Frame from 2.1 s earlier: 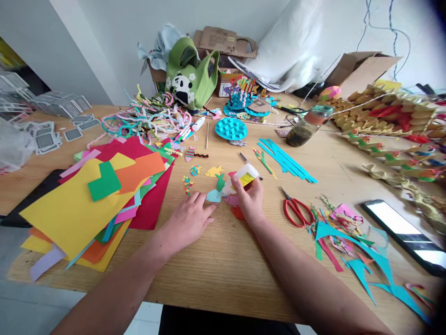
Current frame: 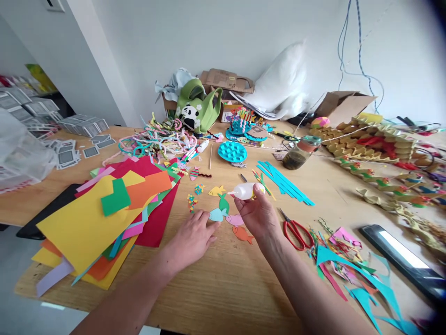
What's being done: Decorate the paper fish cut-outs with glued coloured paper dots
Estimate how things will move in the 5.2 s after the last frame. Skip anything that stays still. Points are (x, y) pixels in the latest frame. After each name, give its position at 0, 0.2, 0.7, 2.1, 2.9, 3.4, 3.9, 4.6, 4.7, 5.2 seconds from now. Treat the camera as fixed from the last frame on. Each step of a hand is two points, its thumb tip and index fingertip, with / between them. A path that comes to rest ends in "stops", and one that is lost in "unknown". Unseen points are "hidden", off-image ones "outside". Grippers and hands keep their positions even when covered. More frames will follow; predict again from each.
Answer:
white glue bottle with yellow label: (247, 191) (250, 185) (266, 177) (254, 175) (242, 176) (238, 181) (232, 183) stops
left hand: (214, 236)/(219, 225) (213, 236)/(219, 226) (214, 237)/(221, 221) (228, 214)/(231, 210) (203, 205)/(212, 201) stops
right hand: (255, 184)/(253, 187) (261, 178)/(258, 180) (281, 167)/(274, 169) (264, 165)/(262, 169) (248, 168)/(247, 172) (235, 176)/(244, 178) (226, 184)/(241, 178) stops

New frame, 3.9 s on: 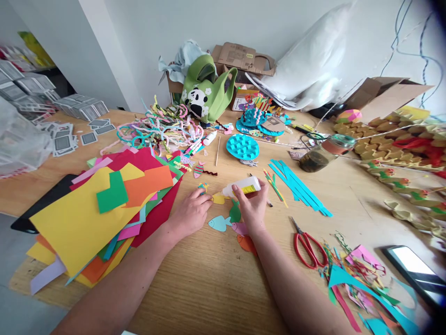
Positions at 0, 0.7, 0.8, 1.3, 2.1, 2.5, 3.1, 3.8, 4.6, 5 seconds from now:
white glue bottle with yellow label: (241, 187) (240, 187) (240, 187) (240, 188) (244, 186) (244, 188) (242, 189) (243, 188) (251, 186) (246, 187)
right hand: (233, 188)/(252, 181) (230, 189)/(249, 181) (231, 189)/(249, 181) (231, 187)/(249, 182) (241, 183)/(252, 184) (239, 184)/(252, 183) (236, 186)/(250, 183) (238, 184)/(251, 183) (250, 182)/(258, 183) (241, 184)/(255, 182)

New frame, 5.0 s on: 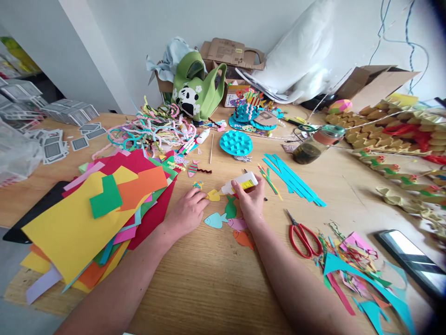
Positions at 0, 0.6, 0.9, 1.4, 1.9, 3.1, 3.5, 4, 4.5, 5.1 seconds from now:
right hand: (234, 180)/(248, 178) (231, 181)/(246, 178) (230, 182)/(246, 178) (239, 178)/(249, 178) (237, 178)/(252, 177) (235, 179)/(249, 177) (243, 177)/(252, 179) (238, 179)/(251, 176) stops

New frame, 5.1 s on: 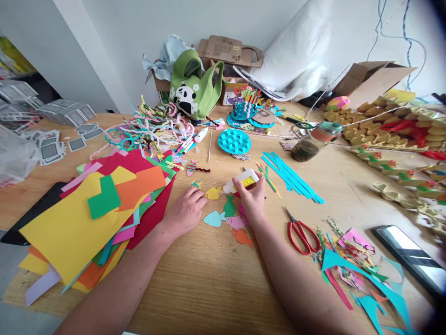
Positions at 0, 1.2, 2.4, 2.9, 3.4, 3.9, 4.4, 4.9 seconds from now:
white glue bottle with yellow label: (240, 181) (293, 133) (272, 136) (257, 138) (260, 145) stops
thin wooden stick: (210, 147) (210, 147) (210, 147) (210, 147) (210, 147) (209, 142) (231, 172) (262, 186)
right hand: (235, 178)/(249, 175) (306, 129)/(298, 131) (273, 132)/(270, 141) (258, 140)/(267, 142) (217, 138)/(221, 140) (201, 150)/(205, 147) (244, 189)/(243, 196) (262, 200)/(255, 185)

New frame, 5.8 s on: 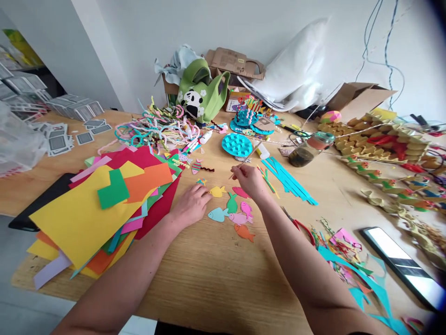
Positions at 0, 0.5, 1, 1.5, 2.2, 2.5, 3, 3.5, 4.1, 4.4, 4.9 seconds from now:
thin wooden stick: (244, 164) (284, 202) (256, 193) (245, 194) (240, 197) (251, 197) (246, 199) (243, 200) (249, 202) (248, 202) (242, 203)
left hand: (203, 201)/(214, 198) (202, 196)/(212, 196) (217, 241)/(224, 224) stops
right hand: (233, 168)/(232, 176) (252, 199)/(244, 203) (236, 201)/(234, 211) (225, 202)/(224, 210) (223, 204)/(223, 212) (230, 203)/(228, 211) (228, 207)/(227, 216) (227, 207)/(227, 217) (228, 208)/(226, 215) (227, 208)/(225, 216) (224, 210)/(220, 216)

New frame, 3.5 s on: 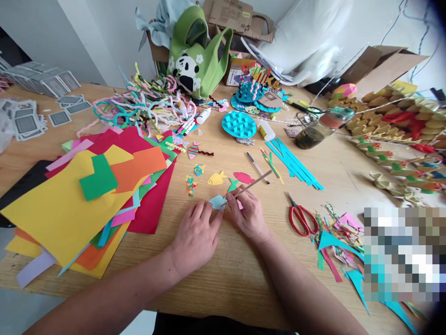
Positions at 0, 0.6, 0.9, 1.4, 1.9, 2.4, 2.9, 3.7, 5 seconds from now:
thin wooden stick: (247, 188) (254, 190) (253, 191) (246, 192) (256, 194) (256, 190) (251, 189) (254, 189) (259, 194)

